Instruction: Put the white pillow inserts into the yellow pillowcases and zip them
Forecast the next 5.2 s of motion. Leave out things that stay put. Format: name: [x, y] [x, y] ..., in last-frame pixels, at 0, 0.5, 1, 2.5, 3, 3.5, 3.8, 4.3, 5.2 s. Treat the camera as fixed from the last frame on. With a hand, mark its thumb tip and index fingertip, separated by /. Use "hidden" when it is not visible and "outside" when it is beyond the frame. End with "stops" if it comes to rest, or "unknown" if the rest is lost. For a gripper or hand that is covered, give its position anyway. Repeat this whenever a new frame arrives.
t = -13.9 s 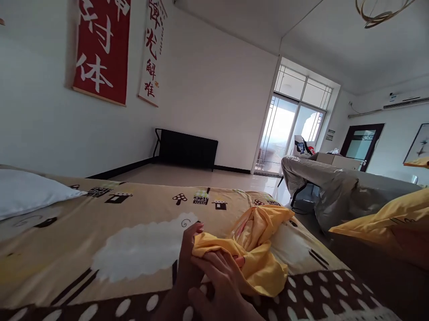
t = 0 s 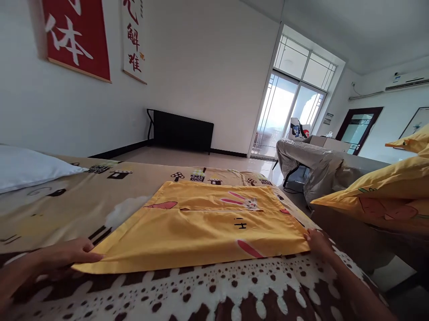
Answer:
yellow rabbit-print pillowcase: [211, 225] [204, 240] [206, 245] [204, 243] [209, 242] [210, 242] [210, 244] [212, 247] [212, 243]
right hand: [306, 234]/[306, 238] [321, 250]/[324, 258] [260, 231]/[257, 220] outside [248, 257]/[249, 239] [241, 242]/[241, 225] [217, 224]/[215, 214] [265, 213]/[264, 210] [259, 201]/[259, 195]

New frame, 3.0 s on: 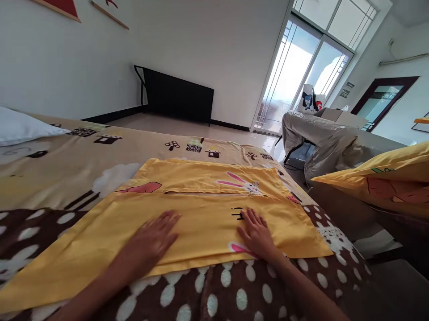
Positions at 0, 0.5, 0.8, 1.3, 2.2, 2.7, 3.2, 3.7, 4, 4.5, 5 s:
yellow rabbit-print pillowcase: [201, 212] [201, 213] [202, 214] [205, 215] [206, 212] [204, 212] [210, 198] [208, 201] [207, 207] [207, 211] [203, 214]
left hand: [176, 236]/[181, 217] [182, 231]/[197, 213] [203, 195]/[206, 185] unknown
right hand: [240, 228]/[242, 211] [233, 215]/[234, 198] [209, 195]/[209, 186] [261, 188]/[261, 185] [256, 175]/[257, 169] [267, 173]/[268, 169] [244, 165]/[246, 156] [228, 182]/[224, 176] [239, 177]/[239, 171] [266, 183]/[266, 177] [251, 208]/[249, 198]

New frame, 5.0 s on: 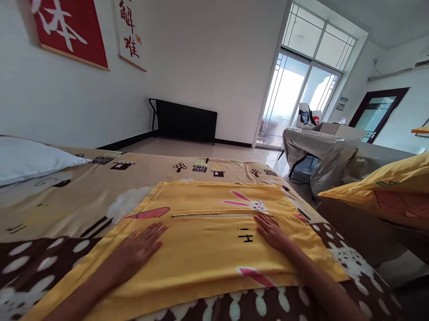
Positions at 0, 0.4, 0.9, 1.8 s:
yellow rabbit-print pillowcase: [211, 236] [210, 235] [210, 235] [220, 228]
left hand: [160, 244]/[167, 229] [184, 253]/[195, 236] unknown
right hand: [259, 229]/[256, 217] [249, 248]/[248, 231] [236, 262]/[230, 256] [216, 239]/[221, 225]

